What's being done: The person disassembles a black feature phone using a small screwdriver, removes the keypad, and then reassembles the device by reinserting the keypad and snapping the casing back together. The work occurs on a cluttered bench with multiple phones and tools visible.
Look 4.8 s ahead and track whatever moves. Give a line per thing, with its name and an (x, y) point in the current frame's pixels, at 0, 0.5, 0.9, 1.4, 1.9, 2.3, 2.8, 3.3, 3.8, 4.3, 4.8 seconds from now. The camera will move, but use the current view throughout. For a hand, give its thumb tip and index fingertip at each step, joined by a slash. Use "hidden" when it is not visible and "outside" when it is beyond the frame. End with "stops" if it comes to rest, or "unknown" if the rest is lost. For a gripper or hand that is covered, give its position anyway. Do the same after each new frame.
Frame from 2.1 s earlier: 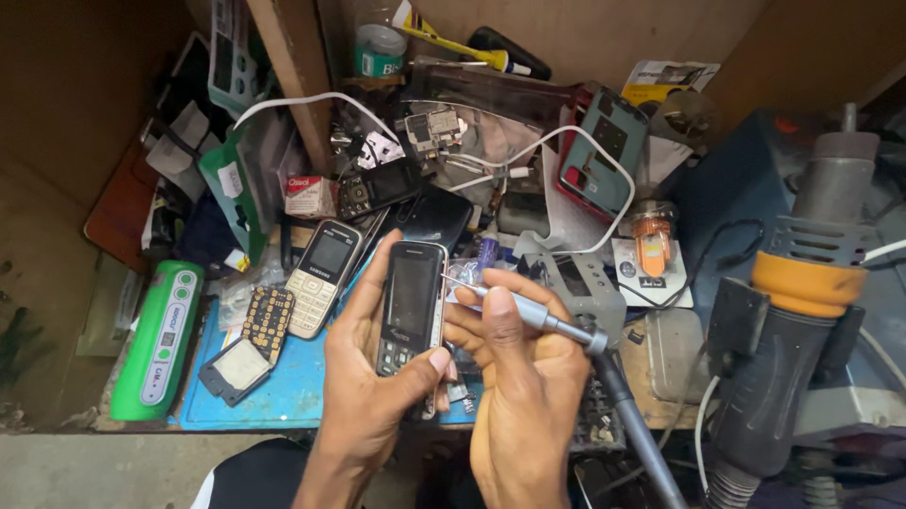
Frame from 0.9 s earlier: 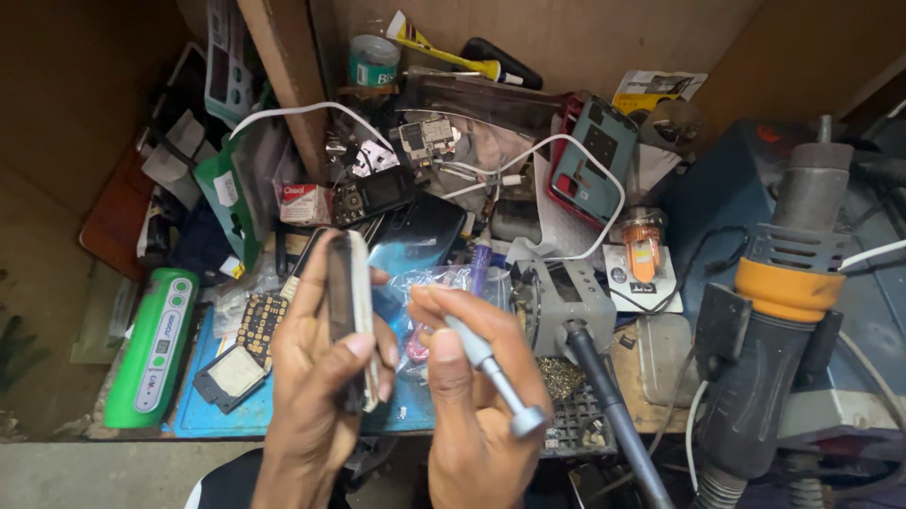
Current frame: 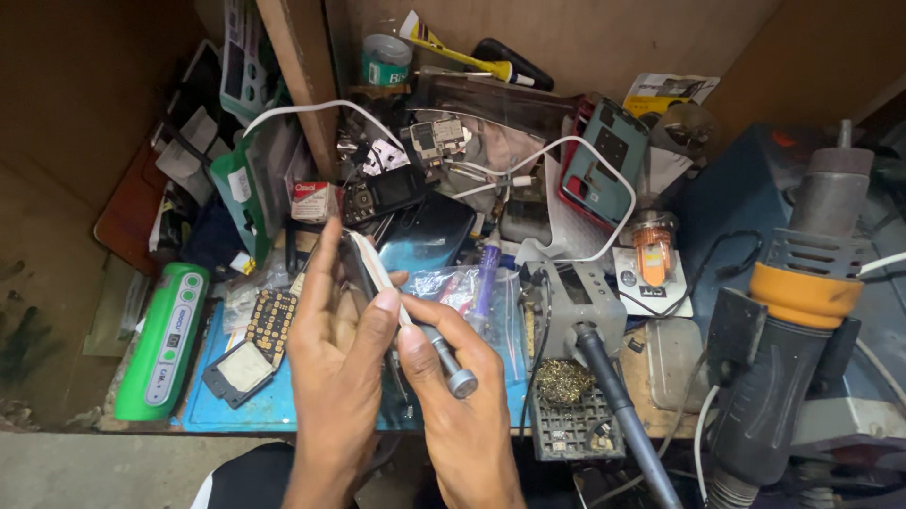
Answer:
small silver screwdriver: (444, 356) (453, 355) (489, 357) (480, 356) (449, 370) (415, 383) (455, 376) (496, 359) (522, 365) (525, 362) (493, 359)
feature phone body with white frame: (382, 294) (393, 291) (404, 312) (378, 337) (328, 335) (332, 336) (344, 357) (356, 345) (334, 340) (309, 343) (261, 344)
black phone front casing: (362, 290) (371, 295) (399, 311) (379, 334) (335, 329) (338, 333) (366, 320) (395, 290) (415, 275) (403, 276) (372, 282)
white rubber keypad: hidden hidden hidden hidden hidden hidden hidden hidden (441, 302) (438, 306) (406, 315)
left hand: (393, 293)/(341, 221) (387, 291)/(352, 230) (333, 282)/(338, 239) (292, 279)/(355, 223) (253, 283)/(310, 240) (264, 283)/(321, 245) (285, 278)/(342, 249) (291, 278)/(356, 255) (261, 281)/(329, 240) (226, 287)/(301, 237) (154, 295)/(237, 233)
right hand: (405, 331)/(389, 306) (414, 329)/(395, 310) (454, 316)/(411, 299) (444, 323)/(381, 331) (366, 392)/(395, 322) (339, 443)/(372, 337) (385, 399)/(399, 340) (430, 343)/(434, 311) (472, 314)/(465, 298) (479, 310)/(457, 311) (445, 323)/(427, 320)

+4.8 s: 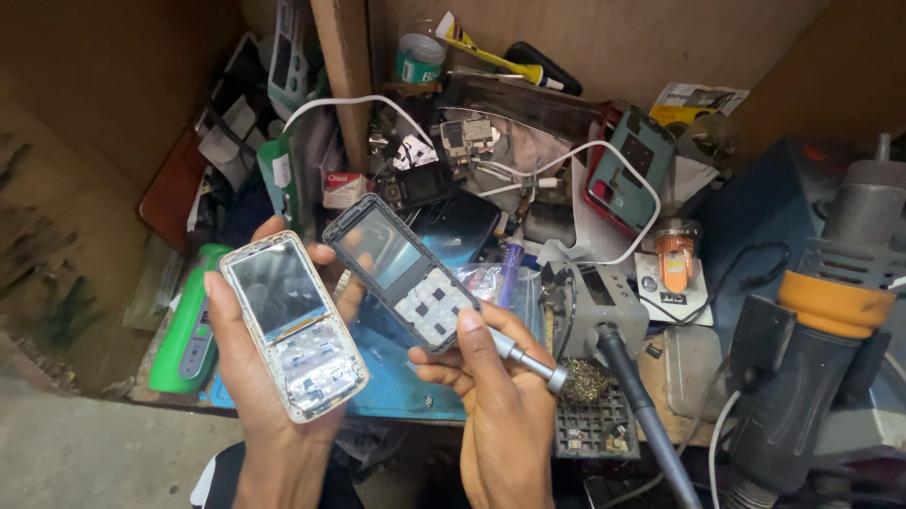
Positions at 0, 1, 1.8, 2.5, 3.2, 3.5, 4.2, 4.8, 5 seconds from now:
small silver screwdriver: (515, 353) (486, 368) (467, 390) (442, 397) (464, 390) (467, 386) (475, 382) (524, 372) (522, 373)
feature phone body with white frame: (294, 327) (268, 337) (253, 350) (334, 360) (340, 355) (341, 352) (357, 340) (430, 289) (426, 290)
black phone front casing: (402, 273) (387, 300) (375, 379) (402, 390) (393, 388) stops
white rubber keypad: (433, 307) (408, 340) (407, 392) stops
left hand: (202, 273)/(277, 221) (175, 291)/(250, 232) (165, 305)/(239, 247) (257, 305)/(324, 257) (266, 300)/(333, 253) (265, 298)/(329, 250) (279, 280)/(341, 221) (221, 282)/(264, 243) (289, 291)/(295, 267)
right hand: (471, 316)/(452, 313) (429, 339)/(436, 307) (427, 371)/(425, 341) (426, 374)/(422, 351) (437, 366)/(435, 332) (430, 359)/(433, 332) (412, 369)/(396, 367) (460, 333)/(454, 324) (456, 333)/(451, 324)

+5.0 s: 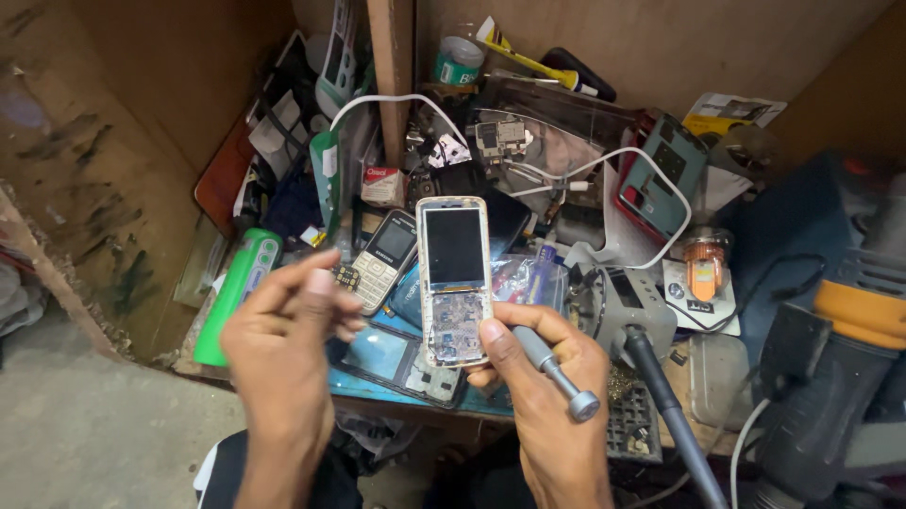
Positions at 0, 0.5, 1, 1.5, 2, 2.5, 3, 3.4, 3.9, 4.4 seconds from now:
small silver screwdriver: (548, 366) (555, 366) (546, 366) (524, 364) (525, 359) (512, 334) (490, 309) (495, 322) (453, 393) (493, 387)
feature phone body with white frame: (456, 281) (463, 281) (455, 283) (427, 280) (442, 267) (437, 239) (435, 232) (433, 236) (431, 243) (431, 243)
left hand: (326, 274)/(331, 252) (362, 289)/(371, 274) (428, 325)/(429, 301) (400, 312)/(402, 293) (410, 312)/(404, 274) (407, 298)/(403, 269) (404, 309)/(395, 275) (406, 315)/(397, 286) (393, 306)/(391, 294) (376, 300)/(377, 290)
right hand: (485, 324)/(478, 315) (494, 322)/(487, 309) (487, 324)/(480, 311) (466, 331)/(459, 320) (470, 323)/(467, 309) (466, 298)/(467, 282) (459, 282)/(465, 269) (466, 285)/(474, 265) (431, 372)/(437, 334) (455, 363)/(474, 334)

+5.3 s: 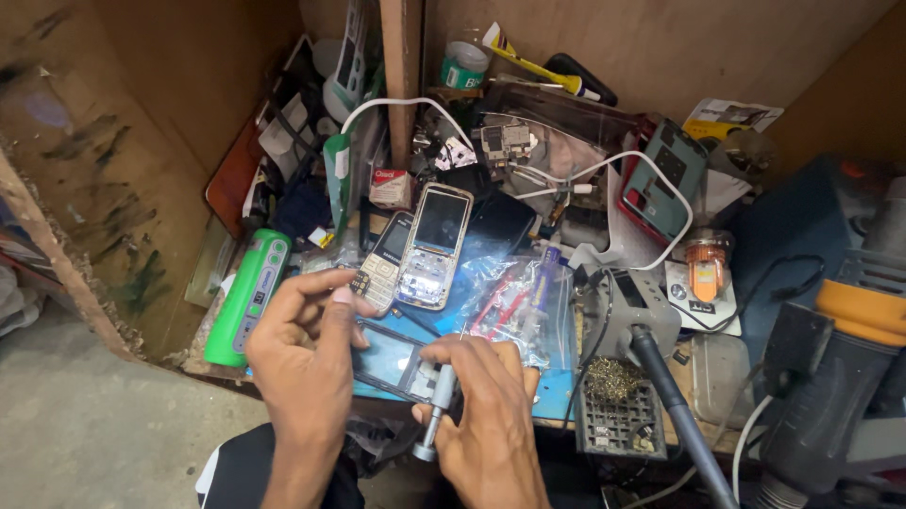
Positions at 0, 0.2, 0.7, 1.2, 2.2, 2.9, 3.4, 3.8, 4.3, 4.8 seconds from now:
small silver screwdriver: (440, 400) (437, 402) (443, 401) (475, 382) (511, 362) (543, 368) (500, 371) stops
black phone front casing: (399, 366) (399, 363) (405, 370) (432, 339) (405, 299) (393, 293) (407, 301) (406, 298) (413, 293) (430, 287)
white rubber keypad: (425, 380) (422, 379) (430, 389) (460, 366) (423, 335) (406, 330) (418, 343) (416, 341) (423, 343) (452, 342)
left hand: (347, 291)/(351, 274) (345, 292)/(346, 277) (317, 289)/(315, 275) (322, 298)/(323, 280) (381, 293)/(404, 297) (366, 290)/(394, 283) (388, 301)/(411, 289) (386, 298)/(405, 284) (398, 302)/(410, 274) (434, 334)/(423, 272)
right hand: (420, 419)/(429, 359) (420, 422)/(427, 353) (421, 427)/(432, 358) (436, 398)/(468, 331) (457, 340)/(462, 320) (506, 309)/(487, 317) (449, 339)/(442, 308) (440, 350)/(448, 344) (450, 347)/(456, 340) (446, 354)/(452, 311)

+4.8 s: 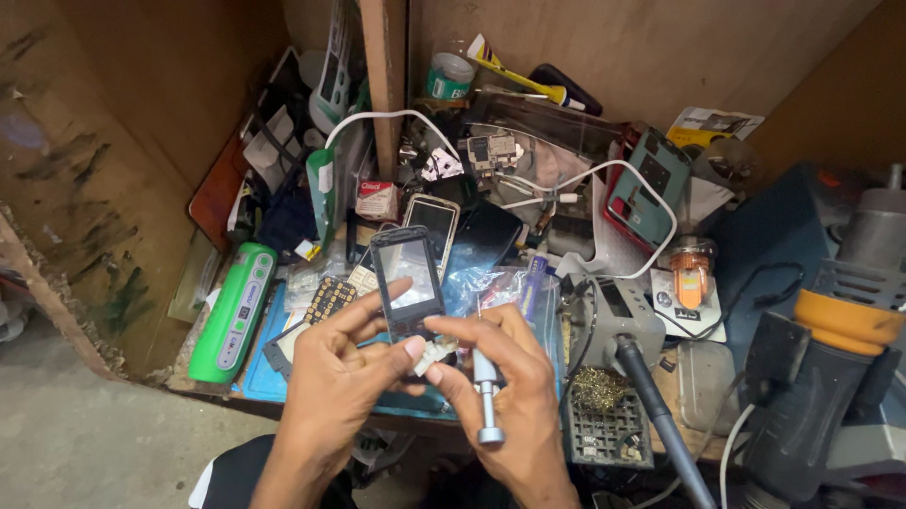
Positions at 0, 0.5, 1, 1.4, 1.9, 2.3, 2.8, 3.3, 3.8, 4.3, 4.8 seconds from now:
small silver screwdriver: (486, 385) (484, 391) (480, 393) (478, 393) (479, 396) (483, 395) (475, 382) (457, 388) (447, 399) (433, 410) (438, 410)
black phone front casing: (412, 298) (416, 304) (414, 304) (415, 306) (414, 305) (414, 305) (418, 302) (407, 306) (410, 307) (402, 312) (399, 315)
white rubber keypad: (435, 353) (422, 363) (425, 361) (426, 362) (430, 361) (435, 357) (433, 353) (421, 367) (420, 373) stops
left hand: (418, 345)/(406, 283) (405, 324)/(412, 289) (405, 322)/(413, 288) (405, 322)/(410, 290) (409, 323)/(413, 293) (406, 321)/(411, 292) (411, 323)/(418, 293) (400, 324)/(407, 316) (403, 321)/(404, 314) (391, 325)/(386, 322) (389, 328)/(393, 322)
right hand: (428, 366)/(434, 323) (429, 372)/(433, 354) (435, 361)/(436, 352) (439, 355)/(440, 351) (445, 353)/(446, 352) (448, 352)/(449, 354) (432, 356)/(441, 337) (432, 376)/(435, 354) (423, 386)/(420, 361) (420, 385)/(420, 359) (418, 380)/(423, 359)

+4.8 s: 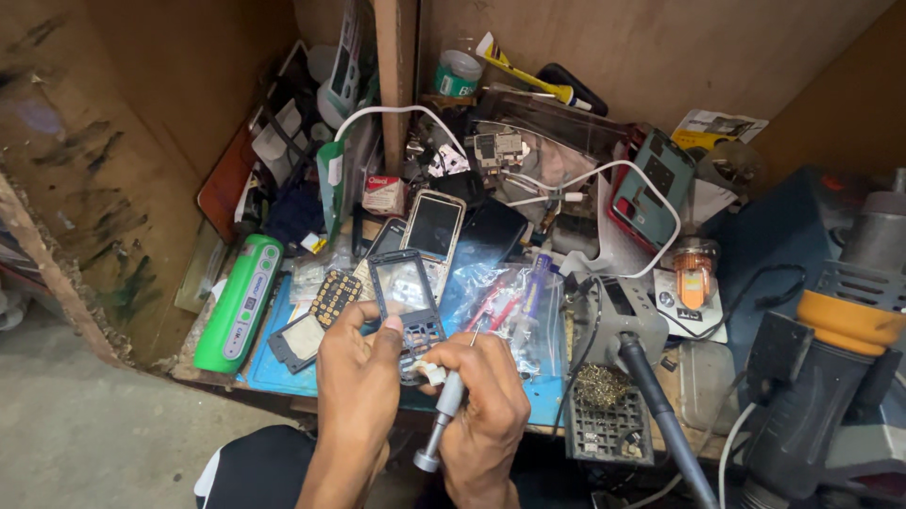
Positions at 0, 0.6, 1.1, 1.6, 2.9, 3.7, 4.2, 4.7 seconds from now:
small silver screwdriver: (446, 406) (494, 387) (512, 376) (512, 375) (500, 387) (503, 384) (513, 347) (474, 318)
black phone front casing: (406, 311) (407, 312) (395, 311) (396, 320) (412, 313) (435, 300) (363, 289) (305, 283)
white rubber keypad: (429, 372) (458, 350) (471, 341) (472, 339) (448, 352) (440, 347) (333, 314) (266, 317)
left hand: (397, 324)/(400, 318) (393, 314)/(401, 309) (373, 304)/(394, 311) (378, 306)/(396, 312) (401, 324)/(409, 292) (433, 329)/(436, 327) (325, 305)/(358, 306) (290, 319)/(302, 320)
right hand: (426, 376)/(432, 355) (458, 343)/(459, 345) (473, 328)/(470, 330) (473, 327)/(472, 330) (451, 347)/(449, 324) (452, 345)/(457, 323) (448, 342)/(444, 343) (451, 347)/(468, 303)

